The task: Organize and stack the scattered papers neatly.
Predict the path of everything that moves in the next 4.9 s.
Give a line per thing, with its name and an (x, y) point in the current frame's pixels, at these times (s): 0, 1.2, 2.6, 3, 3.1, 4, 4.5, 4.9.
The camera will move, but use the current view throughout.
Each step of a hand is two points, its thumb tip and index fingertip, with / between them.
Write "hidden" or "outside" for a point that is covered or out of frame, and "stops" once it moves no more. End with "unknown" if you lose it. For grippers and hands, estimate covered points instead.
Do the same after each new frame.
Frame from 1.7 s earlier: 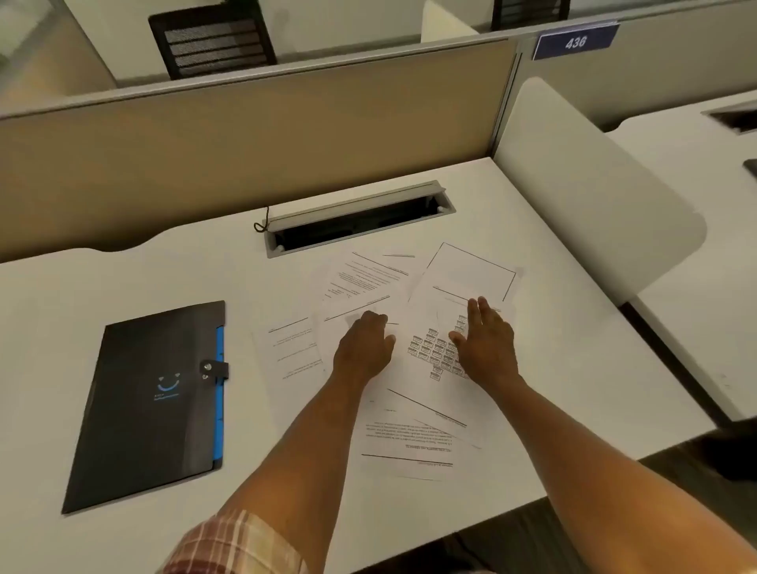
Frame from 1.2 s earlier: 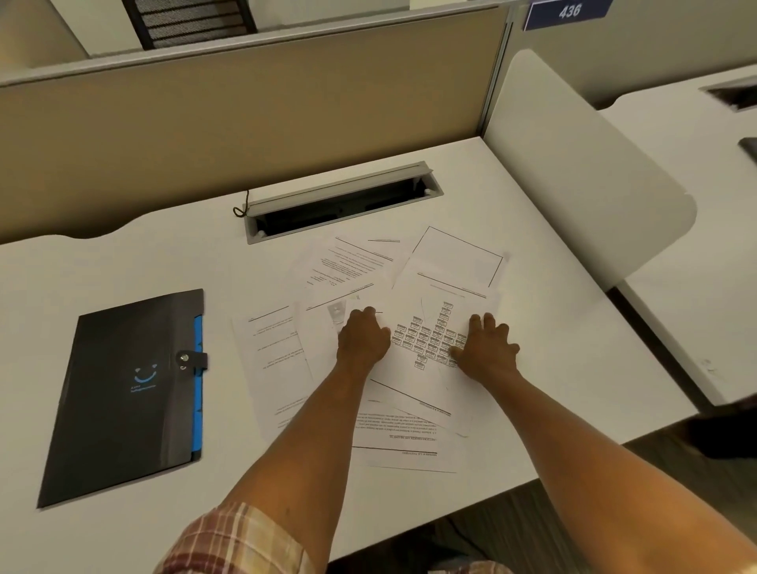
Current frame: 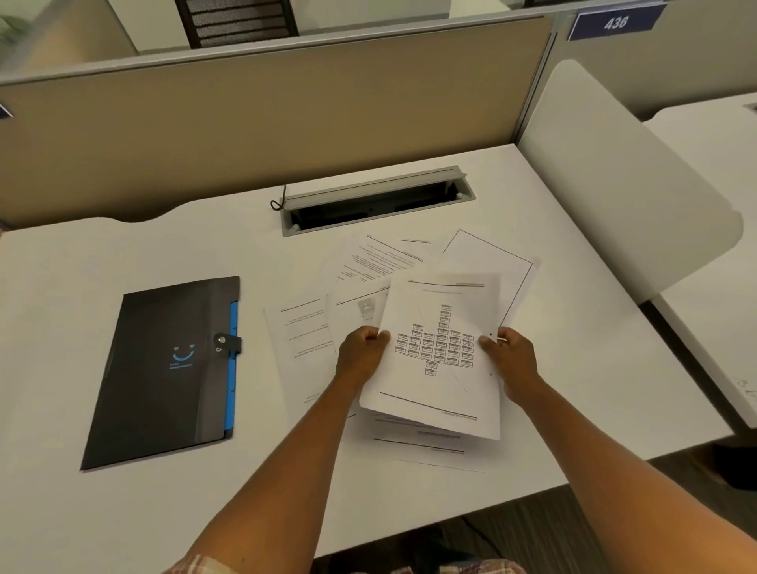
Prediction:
stack of printed white papers: (434, 353) (415, 342) (390, 335) (356, 335) (349, 342) (338, 356) (337, 342) (337, 320)
left hand: (381, 335)/(381, 336) (374, 327)/(371, 327) (360, 327)/(351, 322) (327, 330)/(324, 322) (317, 335)/(314, 330) (298, 346)/(278, 347) (298, 329)/(290, 321) (303, 302)/(301, 295)
right hand: (480, 340)/(484, 341) (440, 319)/(459, 318) (407, 316)/(433, 306) (380, 319)/(386, 322) (375, 328)/(381, 326) (367, 345)/(388, 322) (364, 336)/(389, 319) (362, 305)/(367, 303)

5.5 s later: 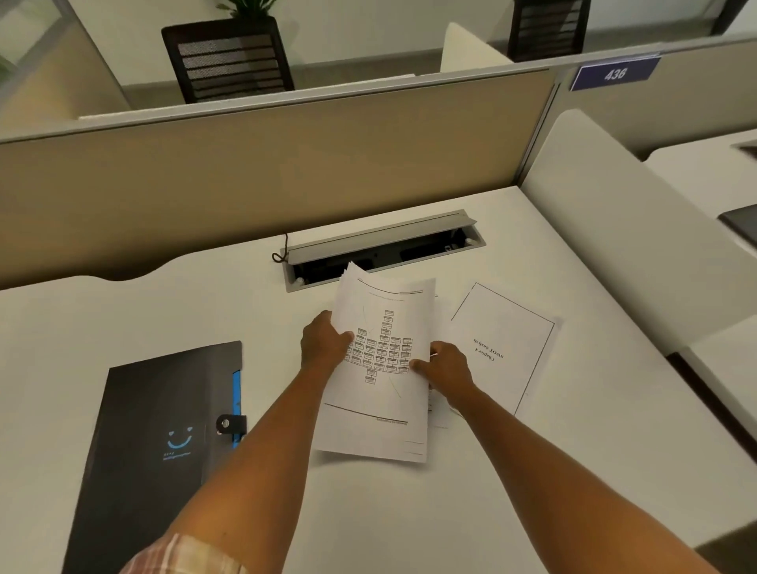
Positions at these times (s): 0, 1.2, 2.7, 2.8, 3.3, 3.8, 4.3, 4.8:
stack of printed white papers: (378, 363) (395, 370) (524, 358) (509, 359) (496, 358) (493, 359) (494, 360) (491, 354)
left hand: (353, 333)/(333, 320) (362, 341)/(337, 342) (444, 314)/(426, 327) (449, 316)/(426, 326) (458, 337)/(432, 338) (461, 336)/(434, 325) (464, 340)/(435, 328) (475, 336)/(459, 326)
right hand: (413, 365)/(422, 365) (423, 346)/(436, 349) (550, 355)/(554, 344) (538, 355)/(541, 345) (523, 350)/(526, 344) (518, 350)/(522, 345) (519, 351)/(522, 346) (516, 344)/(531, 342)

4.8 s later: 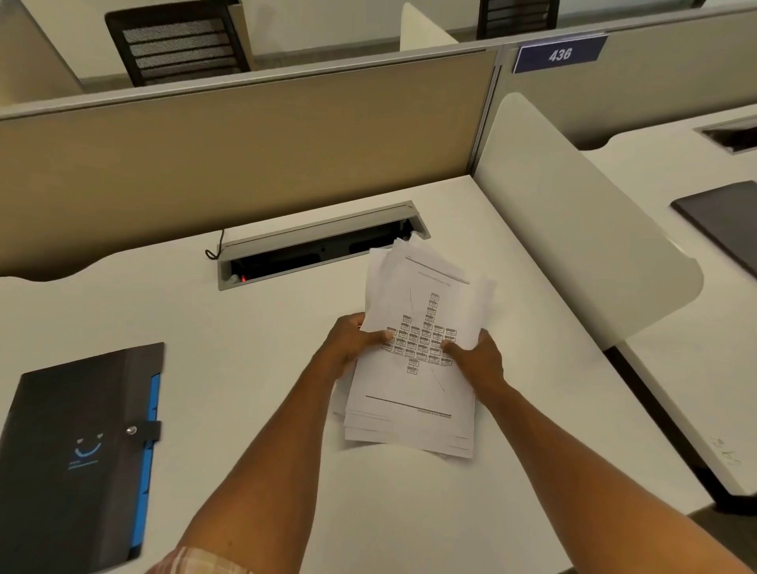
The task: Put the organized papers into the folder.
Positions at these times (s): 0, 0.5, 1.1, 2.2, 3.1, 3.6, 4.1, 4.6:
stack of printed white papers: (416, 353) (342, 330) (268, 321) (274, 334) (279, 333) (284, 330) (262, 293) (256, 286)
left hand: (394, 334)/(384, 324) (297, 339)/(292, 321) (219, 343)/(205, 323) (233, 341)/(217, 321) (237, 346)/(223, 328) (241, 348)/(231, 332) (230, 334)/(229, 328) (226, 338)/(218, 319)
right hand: (443, 342)/(462, 339) (368, 345)/(373, 329) (304, 332)/(310, 318) (310, 330)/(319, 311) (313, 333)/(321, 316) (322, 336)/(328, 320) (335, 330)/(376, 315) (317, 326)/(325, 311)

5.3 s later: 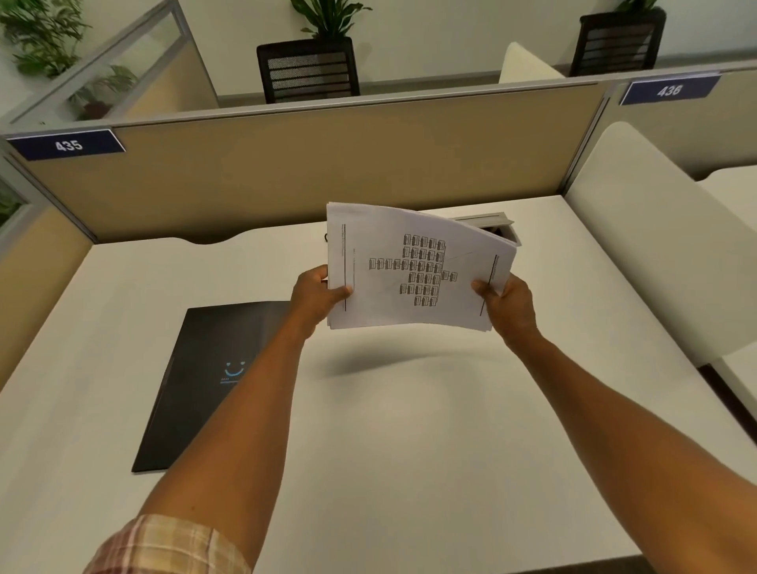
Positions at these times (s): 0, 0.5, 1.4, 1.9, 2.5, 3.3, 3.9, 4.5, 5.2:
stack of printed white papers: (414, 269) (408, 298) (404, 304) (405, 304) (401, 269) (338, 322) (344, 336) (344, 340) (333, 336)
left hand: (351, 289)/(343, 274) (346, 318)/(339, 308) (341, 323)/(336, 315) (336, 311)/(334, 306) (341, 299)/(349, 308) (289, 340)/(292, 335) (257, 333)/(263, 340) (278, 394)/(237, 359) (254, 378)/(250, 359)
right hand: (477, 283)/(478, 278) (468, 310)/(470, 306) (471, 319)/(468, 320) (474, 331)/(464, 332) (443, 332)/(440, 330) (407, 322)/(403, 318) (376, 327)/(373, 320) (376, 333)/(372, 325) (365, 330)/(363, 322)

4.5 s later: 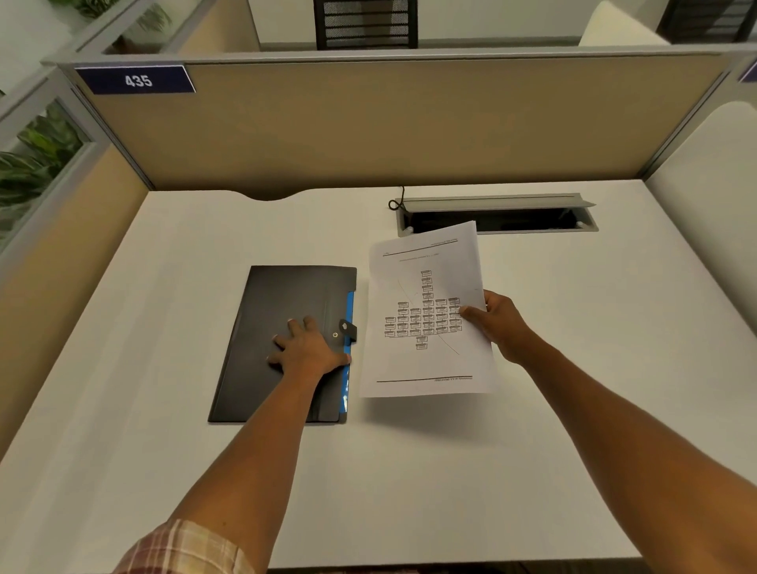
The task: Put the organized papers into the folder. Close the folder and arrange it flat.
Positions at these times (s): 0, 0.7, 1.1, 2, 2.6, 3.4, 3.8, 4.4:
stack of printed white papers: (426, 314) (416, 308) (408, 312) (351, 326) (326, 329) hidden hidden hidden
black folder with blue smiley: (289, 341) (282, 341) (276, 339) (263, 339) (276, 339) (291, 339) (294, 336) (297, 338)
left hand: (350, 360)/(307, 322) (331, 343)/(327, 323) (314, 333)/(309, 332) (301, 338)/(290, 305) (320, 338)/(304, 305) (339, 341)/(330, 314) (351, 345)/(350, 316) (326, 369)/(326, 332)
right hand: (460, 309)/(458, 300) (451, 305)/(449, 296) (445, 309)/(443, 301) (389, 319)/(387, 308) (321, 319)/(327, 312) (355, 321)/(359, 320) (366, 319)/(371, 305) (361, 338)/(347, 324)

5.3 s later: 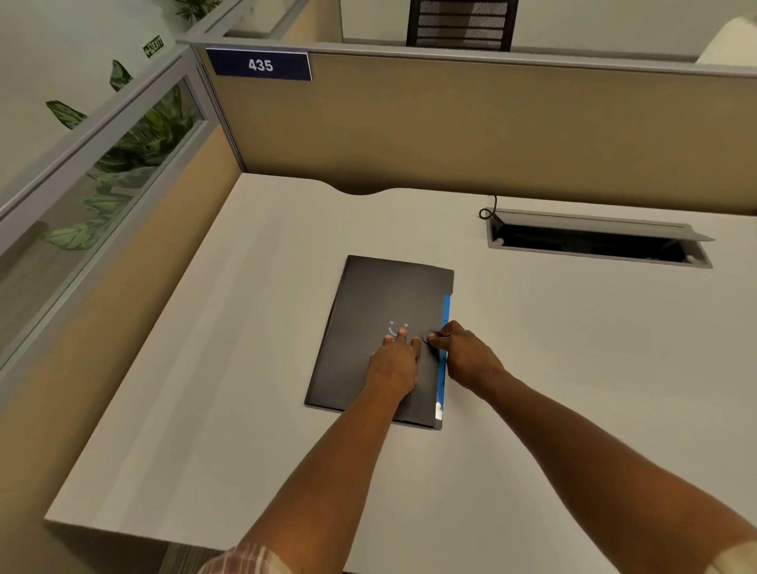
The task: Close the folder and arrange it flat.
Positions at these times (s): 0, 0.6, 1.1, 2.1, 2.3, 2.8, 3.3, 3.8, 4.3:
black folder with blue smiley: (384, 338) (385, 337) (391, 338) (417, 287) (422, 272) (427, 251) (430, 245) stops
left hand: (408, 378)/(413, 336) (396, 346)/(398, 323) (361, 340)/(332, 317) (362, 283)/(351, 268) (370, 266)/(362, 252) (384, 245)/(371, 233) (390, 239)/(377, 227) (428, 257)/(414, 233) (428, 257)/(415, 233)
right hand: (439, 352)/(428, 335) (447, 357)/(449, 340) (435, 353)/(449, 343) (476, 288)/(478, 280) (476, 271)/(482, 264) (475, 254)/(480, 246) (477, 253)/(481, 246) (440, 263)/(454, 240) (441, 261)/(455, 239)

